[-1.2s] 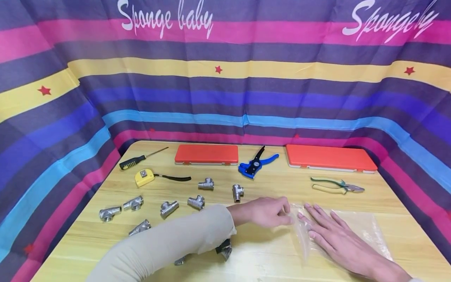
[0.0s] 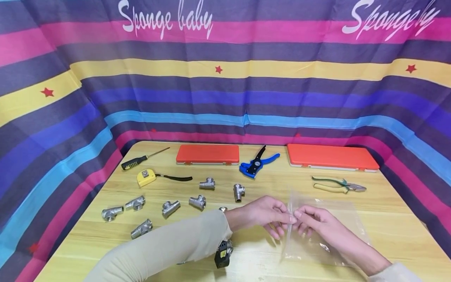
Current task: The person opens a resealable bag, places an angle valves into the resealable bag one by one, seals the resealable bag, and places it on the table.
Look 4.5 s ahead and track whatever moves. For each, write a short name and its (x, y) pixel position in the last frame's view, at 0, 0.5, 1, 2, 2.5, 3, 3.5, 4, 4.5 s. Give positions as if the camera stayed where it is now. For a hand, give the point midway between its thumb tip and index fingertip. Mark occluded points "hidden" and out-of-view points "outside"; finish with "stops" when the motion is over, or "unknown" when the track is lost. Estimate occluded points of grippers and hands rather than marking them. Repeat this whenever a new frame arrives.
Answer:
left hand: (295, 225) (294, 226) (295, 232) (292, 228) (290, 224) (282, 226) (287, 223) (285, 223) (281, 222)

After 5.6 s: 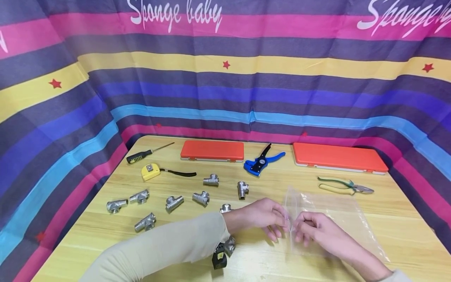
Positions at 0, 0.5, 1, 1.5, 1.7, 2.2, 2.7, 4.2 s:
clear resealable plastic bag: (331, 226) (321, 222) (330, 231) (325, 230) (323, 225) (317, 227) (321, 228) (328, 232)
left hand: (290, 228) (277, 220) (291, 212) (295, 224) (292, 221) (293, 212) (303, 225) (299, 235)
right hand: (296, 232) (312, 229) (296, 233) (305, 238) (314, 228) (334, 233) (337, 236) (301, 216)

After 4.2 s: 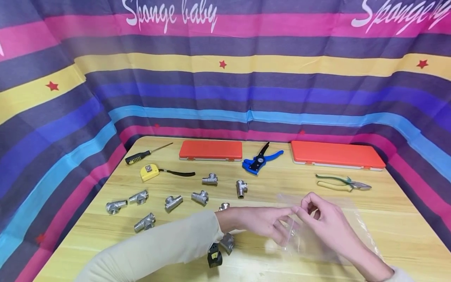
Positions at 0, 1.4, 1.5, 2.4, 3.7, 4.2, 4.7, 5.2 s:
silver angle valve: (241, 188) (240, 187) (239, 188) (277, 207) (294, 213) stops
silver angle valve: (210, 180) (210, 180) (210, 180) (210, 180) hidden (210, 179) (219, 180) (262, 205)
left hand: (297, 232) (240, 187) (239, 189) (271, 210) (225, 178) (203, 183) (212, 184) (255, 207)
right hand: (299, 213) (298, 210) (298, 209) (294, 207) stops

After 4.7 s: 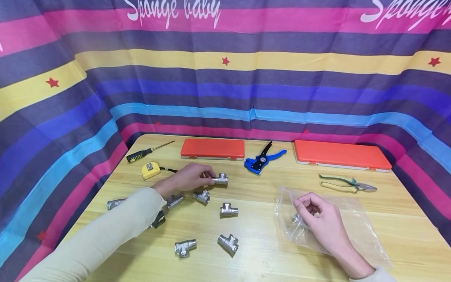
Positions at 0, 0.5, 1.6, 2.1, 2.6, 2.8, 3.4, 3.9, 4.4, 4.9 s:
silver angle valve: (221, 180) (265, 207) (305, 218) stops
silver angle valve: (202, 197) (202, 197) (202, 197) (202, 197) (202, 197) (202, 197) (202, 197) (202, 196) (246, 197) (291, 210)
left hand: (214, 183) (257, 208) (280, 217) (293, 219) (299, 218) (297, 218) (225, 190) (195, 200) (237, 202) (282, 216)
right hand: (296, 206) (296, 208) (297, 209) (308, 212) (312, 216) (316, 217) (326, 212) stops

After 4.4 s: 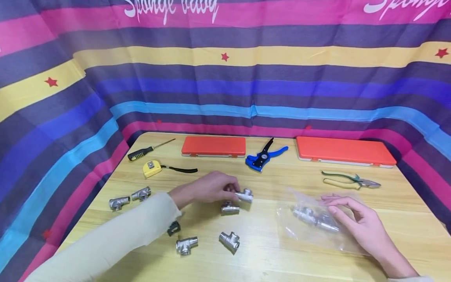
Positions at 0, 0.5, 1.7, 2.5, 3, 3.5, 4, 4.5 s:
silver angle valve: (245, 196) (290, 208) (308, 214) stops
silver angle valve: (230, 209) hidden (228, 208) (246, 203) (281, 209) (299, 216) (306, 217) (306, 217)
left hand: (238, 200) (283, 214) (223, 203) (243, 207) (277, 212) (288, 224) (238, 233) (220, 243)

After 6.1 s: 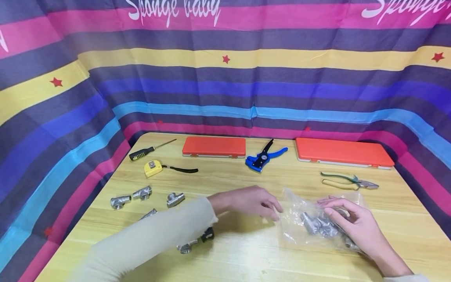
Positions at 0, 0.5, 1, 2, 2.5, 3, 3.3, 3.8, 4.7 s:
silver angle valve: (186, 248) (186, 248) (186, 248) (191, 237) (237, 206) (294, 213) (303, 215) (305, 236) (305, 236)
left hand: (280, 220) (211, 216) (177, 242) (184, 244) (231, 212) (287, 216) (296, 216) (269, 210) (170, 202)

